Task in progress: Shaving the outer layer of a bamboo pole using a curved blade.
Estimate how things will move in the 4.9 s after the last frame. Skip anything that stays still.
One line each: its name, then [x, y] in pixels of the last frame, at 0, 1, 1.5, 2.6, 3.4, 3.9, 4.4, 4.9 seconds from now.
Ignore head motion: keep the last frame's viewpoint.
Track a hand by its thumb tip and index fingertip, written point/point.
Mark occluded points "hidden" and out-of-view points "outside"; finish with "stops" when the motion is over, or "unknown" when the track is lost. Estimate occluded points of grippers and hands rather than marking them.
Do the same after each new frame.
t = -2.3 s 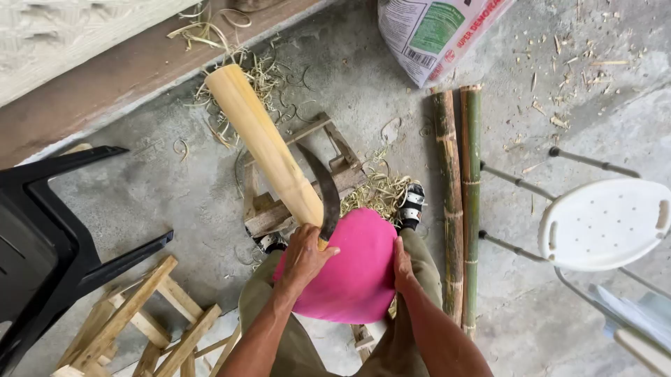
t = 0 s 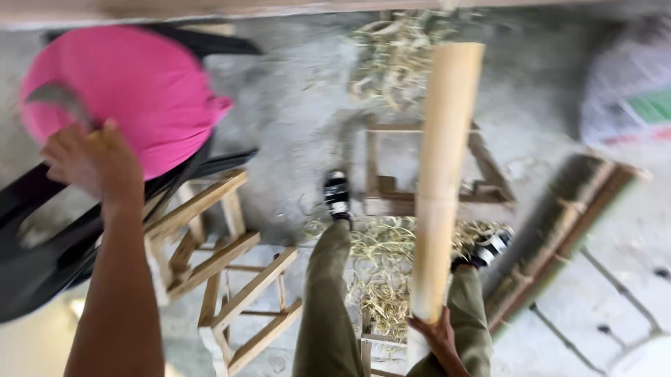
pale peeled bamboo pole: [438, 204] outside outside outside outside outside stops
mottled brown bamboo pole: [540, 246] [540, 246] [540, 246] [540, 246] [540, 246] [540, 246] [614, 207] [632, 265]
left hand: [127, 131]/[99, 135] [606, 278]/[561, 252] [482, 261]/[475, 263] [479, 319]/[464, 285] [595, 196]/[576, 179] [401, 280]/[389, 274] [461, 260]/[452, 253] [551, 243]/[526, 229]
right hand: [395, 366]/[428, 346] [465, 343]/[479, 314] [596, 248]/[582, 226] [646, 180]/[625, 182] [597, 197]/[593, 197] [629, 176]/[633, 177] [558, 190]/[600, 181] [581, 240]/[602, 229]

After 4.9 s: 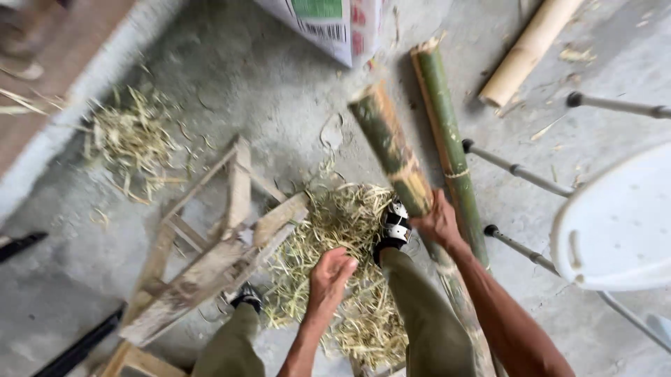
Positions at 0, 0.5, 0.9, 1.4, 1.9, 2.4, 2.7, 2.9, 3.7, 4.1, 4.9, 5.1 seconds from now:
mottled brown bamboo pole: [438, 236] outside outside [437, 376] [374, 347] [380, 316] [349, 281] [347, 290] [350, 271] [314, 231] stops
left hand: [353, 261]/[345, 249] [421, 351]/[399, 303] outside/[392, 330] [324, 376]/[294, 337] [118, 297]/[101, 319] [191, 188]/[181, 199] [210, 155]/[197, 168] [209, 153]/[199, 166] [234, 321]/[216, 314] [32, 366]/outside outside outside
right hand: [412, 220]/[429, 196] [447, 358]/[475, 331] [546, 329]/[551, 316] [454, 338]/[451, 342] [367, 317]/[380, 339] [391, 280]/[396, 302] [384, 263]/[394, 277] [370, 284]/[380, 264] [351, 288]/[375, 245] [361, 272]/[383, 240] [60, 313]/[109, 292] outside/[58, 295]

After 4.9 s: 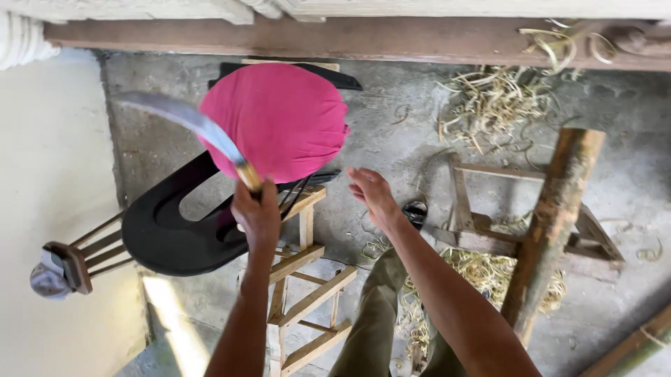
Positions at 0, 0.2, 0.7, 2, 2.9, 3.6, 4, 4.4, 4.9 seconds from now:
pink cushion: [275, 120] [274, 117] [268, 96] [470, 299] [418, 257] [492, 238] [499, 156] [512, 193] [527, 256]
curved blade with wooden handle: [210, 131] [184, 180] [73, 243] [433, 255] hidden [410, 207] [486, 120] [453, 127] [531, 184]
left hand: [268, 179]/[264, 185] [261, 227]/[256, 237] [189, 252]/[190, 264] [394, 237]/[390, 243] [376, 224]/[377, 221] [403, 199]/[405, 202] [469, 163]/[455, 160] [445, 163]/[432, 170] [503, 229]/[483, 215]
right hand: [348, 170]/[359, 176] [312, 133]/[320, 151] [266, 118]/[275, 102] outside/[552, 322] [431, 368]/[482, 341] [564, 330]/[580, 261] [594, 176]/[567, 177] [579, 182]/[599, 175] [558, 230]/[583, 223]

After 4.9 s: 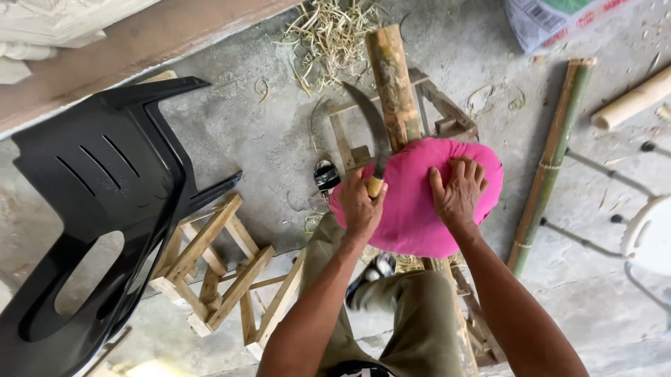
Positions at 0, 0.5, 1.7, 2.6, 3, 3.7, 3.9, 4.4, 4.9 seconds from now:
pink cushion: [419, 199] [413, 224] [370, 307] [384, 269] stops
curved blade with wooden handle: [377, 136] [386, 148] [368, 204] [327, 201] [291, 232] [299, 216] [324, 162] [362, 160] [376, 174]
mottled brown bamboo pole: [404, 131] [404, 131] [404, 131] [404, 131] [377, 177] [381, 161] [386, 172] [366, 193] [366, 193]
left hand: [386, 182]/[368, 174] [396, 191]/[380, 187] [380, 248]/[363, 248] [364, 245]/[351, 248] [328, 276]/[307, 276] [314, 240]/[304, 235] [328, 211]/[316, 210] [333, 176]/[330, 165] [346, 181]/[341, 176]
right hand: [429, 169]/[449, 157] [433, 171]/[440, 157] [397, 255]/[402, 245] [386, 242]/[394, 220] [368, 228]/[398, 199] [369, 205]/[401, 171] [377, 199]/[399, 164] [410, 117]/[406, 141] [435, 123]/[423, 148]

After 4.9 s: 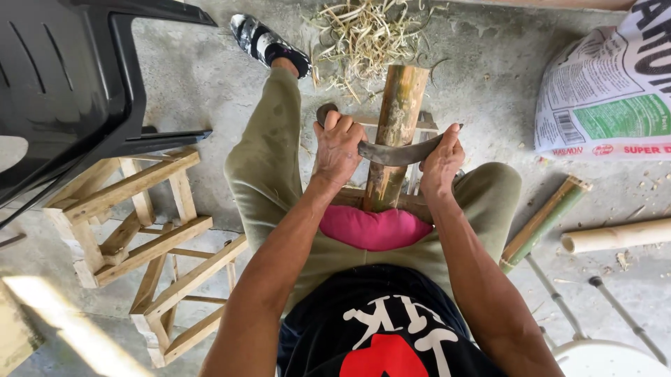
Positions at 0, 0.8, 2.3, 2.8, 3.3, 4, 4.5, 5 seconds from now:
curved blade with wooden handle: [390, 154] [400, 120] [395, 142] [388, 182] [398, 91] [393, 99] [386, 148] [386, 102]
left hand: [361, 150]/[360, 143] [381, 111]/[375, 105] [366, 122]/[363, 129] [364, 159]/[355, 168] [369, 82]/[371, 88] [366, 95]/[366, 96] [363, 121]/[359, 132] [365, 90]/[362, 93]
right hand: [458, 126]/[438, 146] [466, 88]/[448, 108] [459, 108]/[441, 128] [445, 149]/[428, 169] [468, 42]/[458, 72] [460, 59]/[443, 87] [442, 120]/[427, 144] [455, 65]/[437, 85]

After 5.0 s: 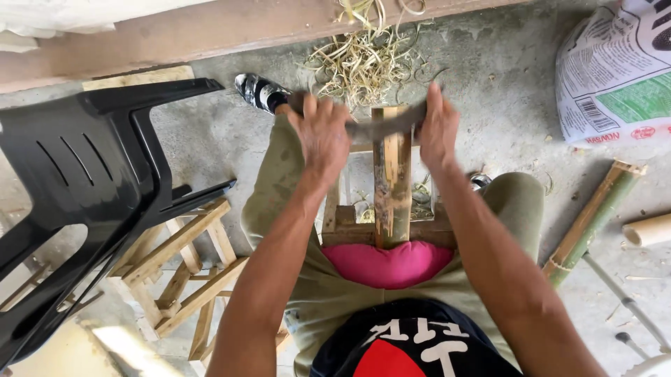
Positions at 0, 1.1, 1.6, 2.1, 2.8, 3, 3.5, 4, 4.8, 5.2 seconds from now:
curved blade with wooden handle: [372, 128] [368, 190] [366, 98] [371, 169] [375, 179] [378, 179] [372, 165] [380, 161] [396, 163] [400, 157]
left hand: [349, 119]/[346, 122] [338, 174]/[342, 177] [340, 85]/[339, 88] [342, 151]/[340, 155] [349, 160]/[346, 163] [348, 156]/[345, 158] [345, 152]/[342, 162] [352, 157]/[352, 161] [368, 151]/[365, 162] [367, 154]/[366, 156]
right hand: [438, 85]/[424, 106] [427, 159]/[416, 187] [434, 73]/[417, 96] [430, 140]/[412, 161] [429, 152]/[416, 177] [432, 156]/[419, 181] [431, 122]/[420, 146] [442, 118]/[432, 144] [447, 117]/[452, 147] [451, 115]/[451, 127]

